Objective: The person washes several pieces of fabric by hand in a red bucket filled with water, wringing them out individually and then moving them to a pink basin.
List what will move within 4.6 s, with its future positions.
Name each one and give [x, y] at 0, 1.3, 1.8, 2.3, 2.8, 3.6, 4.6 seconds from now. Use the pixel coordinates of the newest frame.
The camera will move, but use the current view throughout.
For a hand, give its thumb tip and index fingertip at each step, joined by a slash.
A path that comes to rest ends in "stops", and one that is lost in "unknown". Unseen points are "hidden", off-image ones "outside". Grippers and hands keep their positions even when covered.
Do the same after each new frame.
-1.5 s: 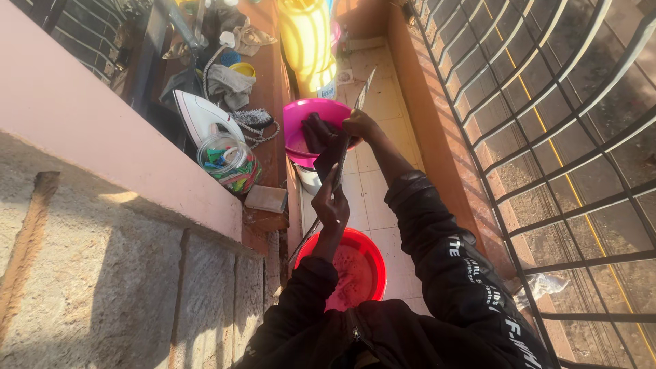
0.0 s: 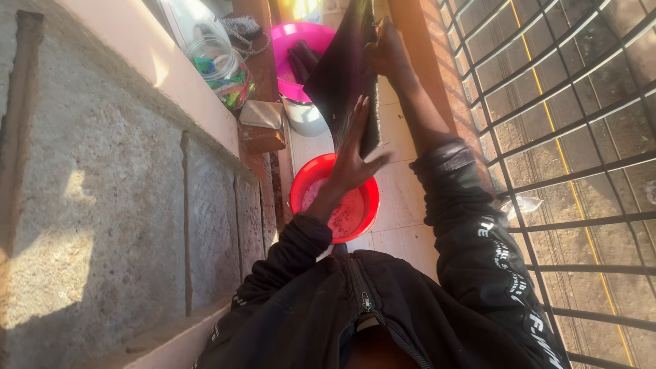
dark striped mat: [343, 77] [337, 119] [361, 95] [356, 115] [362, 135] [363, 151] [322, 163]
left hand: [387, 150]/[362, 102] [254, 122]/[250, 119] [311, 123]/[300, 110] [310, 133]/[303, 124] [317, 152]/[308, 144] [319, 162]/[310, 155] [281, 211]/[271, 203]
right hand: [375, 46]/[376, 30] [429, 59]/[449, 48] [402, 104]/[413, 112] [370, 151]/[376, 135] [375, 171]/[372, 170] [377, 181]/[372, 182] [365, 204]/[365, 198]

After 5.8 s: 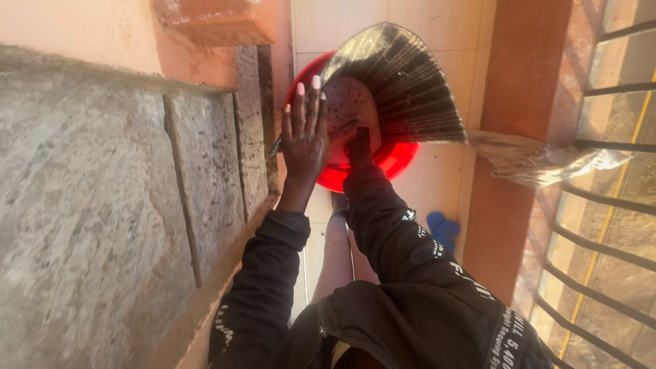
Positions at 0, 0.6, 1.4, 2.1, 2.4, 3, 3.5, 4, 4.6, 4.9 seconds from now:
dark striped mat: [395, 72] [396, 69] [395, 75] [379, 84] [383, 84] [383, 83] [388, 74] [395, 71] [419, 78] [399, 82]
white-bristled scrub brush: hidden [341, 96] [318, 93] [307, 140] [310, 117] [313, 108] [346, 126] [351, 111] [359, 91] [327, 123]
left hand: [318, 122]/[319, 94] [328, 111]/[316, 78] [324, 113]/[294, 91] [300, 115]/[288, 92] [297, 111]/[286, 91] [312, 119]/[289, 92] [321, 110]/[292, 92] [309, 92]/[290, 85] [323, 111]/[295, 85] [328, 126]/[300, 99]
right hand: [342, 128]/[333, 128] [349, 96]/[334, 87] [316, 122]/[331, 100] [317, 111]/[326, 101] [301, 133]/[317, 115] [299, 128]/[317, 108] [347, 127]/[351, 119] [331, 122]/[336, 118] [345, 110]/[369, 94] [332, 103]/[353, 88]

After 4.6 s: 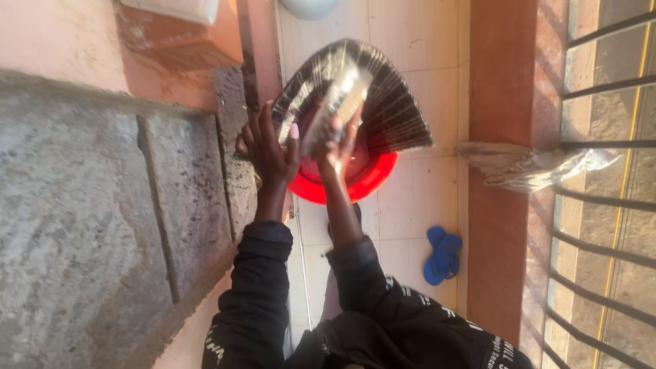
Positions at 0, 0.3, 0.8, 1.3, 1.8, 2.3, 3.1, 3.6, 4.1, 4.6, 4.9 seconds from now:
dark striped mat: [379, 87] [360, 93] [382, 103] [358, 112] [365, 110] [358, 114] [354, 115] [343, 90] stops
white-bristled scrub brush: [336, 108] [309, 140] [354, 96] [345, 141] [329, 129] [342, 182] [369, 182] hidden hidden hidden hidden
left hand: [295, 124]/[268, 101] [300, 137]/[272, 114] [304, 136]/[270, 111] [307, 136]/[270, 109] [306, 137]/[269, 107] [299, 146]/[324, 140] [294, 138]/[292, 151] [277, 140]/[289, 159] [290, 147]/[303, 161] [327, 158]/[332, 167] [311, 147]/[317, 160]
right hand: [324, 126]/[347, 111] [312, 121]/[331, 106] [347, 120]/[363, 99] [348, 155]/[344, 128] [318, 130]/[325, 109] [368, 189]/[345, 175] [383, 186]/[359, 172] [341, 160]/[337, 138] [323, 190]/[322, 167] [346, 174]/[342, 171] [356, 161]/[356, 159]

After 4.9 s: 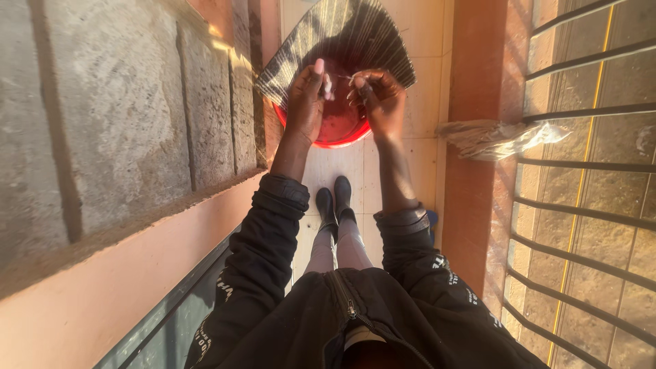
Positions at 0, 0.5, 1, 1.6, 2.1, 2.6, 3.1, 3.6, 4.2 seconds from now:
left hand: [320, 66]/[324, 80] [335, 59]/[340, 64] [357, 86]/[351, 87] [325, 76]/[324, 51] [277, 81]/[288, 82] [317, 71]/[325, 75] [340, 88]/[344, 82] [356, 101]/[360, 101] [334, 129]/[349, 133]
right hand: [358, 81]/[358, 79] [356, 81]/[355, 74] [362, 75]/[360, 69] [360, 80]/[357, 79] [352, 70]/[352, 67] [330, 121]/[324, 119] [358, 96]/[359, 92] [381, 123]/[380, 116] [390, 146]/[380, 139]

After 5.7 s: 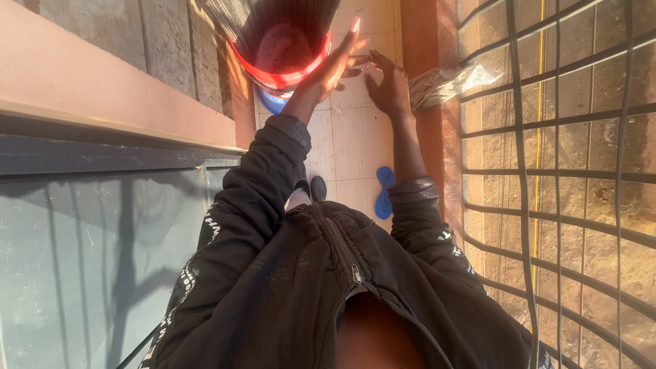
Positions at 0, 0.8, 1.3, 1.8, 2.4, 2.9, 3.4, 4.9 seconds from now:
dark striped mat: [287, 10] [287, 10] [287, 10] [287, 10] outside outside outside outside
left hand: [352, 28]/[366, 39] [341, 23]/[342, 32] [304, 36]/[294, 35] [266, 35]/[275, 48] [268, 37]/[260, 21] [269, 26]/[266, 8] [273, 2]/outside [275, 8]/outside
right hand: [368, 75]/[371, 49] [344, 77]/[348, 53] [356, 62]/[362, 52] [319, 64]/[310, 62] [297, 52]/[290, 61] [279, 20]/[274, 1] [280, 25]/[264, 7] [299, 70]/[296, 76]

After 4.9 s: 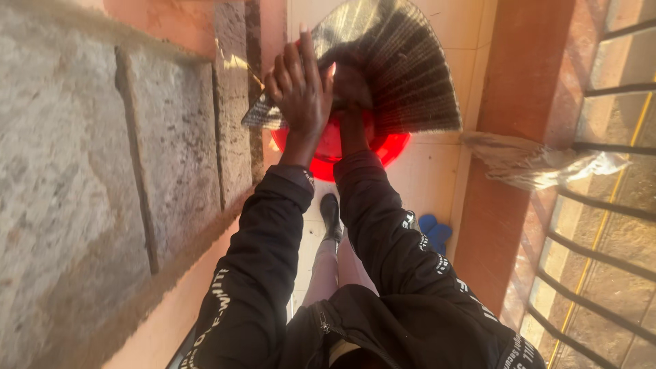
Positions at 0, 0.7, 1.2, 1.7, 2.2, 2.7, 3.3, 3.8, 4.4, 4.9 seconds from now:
dark striped mat: [387, 51] [401, 28] [407, 39] [402, 35] [399, 38] [398, 47] [394, 47] [385, 40] [384, 43] [389, 65]
white-bristled scrub brush: hidden [358, 56] [367, 70] [342, 55] [333, 57] [332, 59] [324, 62] [328, 77] [331, 89] [335, 79]
left hand: [334, 62]/[303, 34] [338, 51]/[309, 16] [338, 67]/[311, 27] [340, 68]/[312, 25] [337, 70]/[309, 28] [333, 71]/[311, 31] [333, 77]/[309, 33] [332, 78]/[301, 24] [326, 77]/[301, 18] [305, 86]/[297, 55]
right hand: [354, 109]/[347, 109] [371, 66]/[362, 54] [385, 57]/[371, 38] [358, 48]/[343, 40] [346, 56]/[321, 40] [326, 51]/[329, 47] [313, 66]/[319, 52] [330, 103]/[326, 104] [324, 81]/[316, 83] [347, 72]/[339, 55]

